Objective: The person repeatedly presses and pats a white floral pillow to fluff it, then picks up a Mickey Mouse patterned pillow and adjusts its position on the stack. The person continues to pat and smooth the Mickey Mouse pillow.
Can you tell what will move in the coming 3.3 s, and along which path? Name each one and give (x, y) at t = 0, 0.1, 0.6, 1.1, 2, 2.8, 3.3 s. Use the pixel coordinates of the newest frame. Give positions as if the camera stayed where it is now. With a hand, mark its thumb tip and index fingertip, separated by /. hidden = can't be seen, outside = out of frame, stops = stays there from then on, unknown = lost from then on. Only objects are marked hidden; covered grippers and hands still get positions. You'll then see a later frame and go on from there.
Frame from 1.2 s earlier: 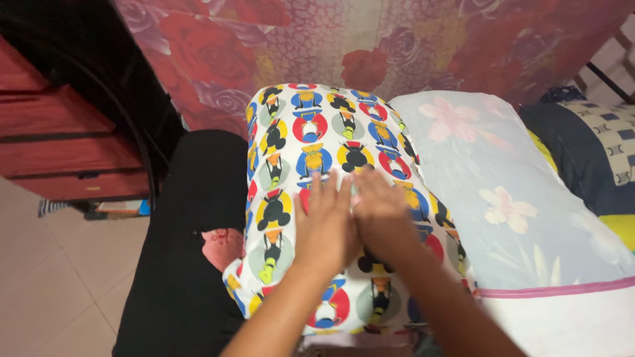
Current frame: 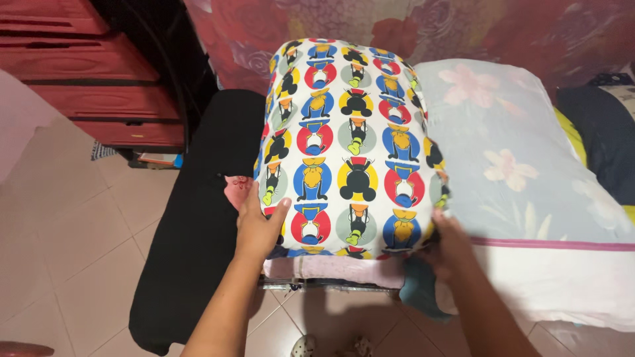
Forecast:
left hand: (287, 201)/(256, 183) (281, 204)/(259, 189) (270, 195)/(267, 192) (275, 201)/(252, 172) (302, 172)/(284, 147) (334, 152)/(318, 124) (314, 132)/(299, 118)
right hand: (438, 209)/(427, 206) (444, 201)/(432, 192) (444, 202)/(419, 203) (450, 196)/(454, 183) (402, 146)/(411, 124) (401, 131)/(407, 108) (370, 141)/(370, 118)

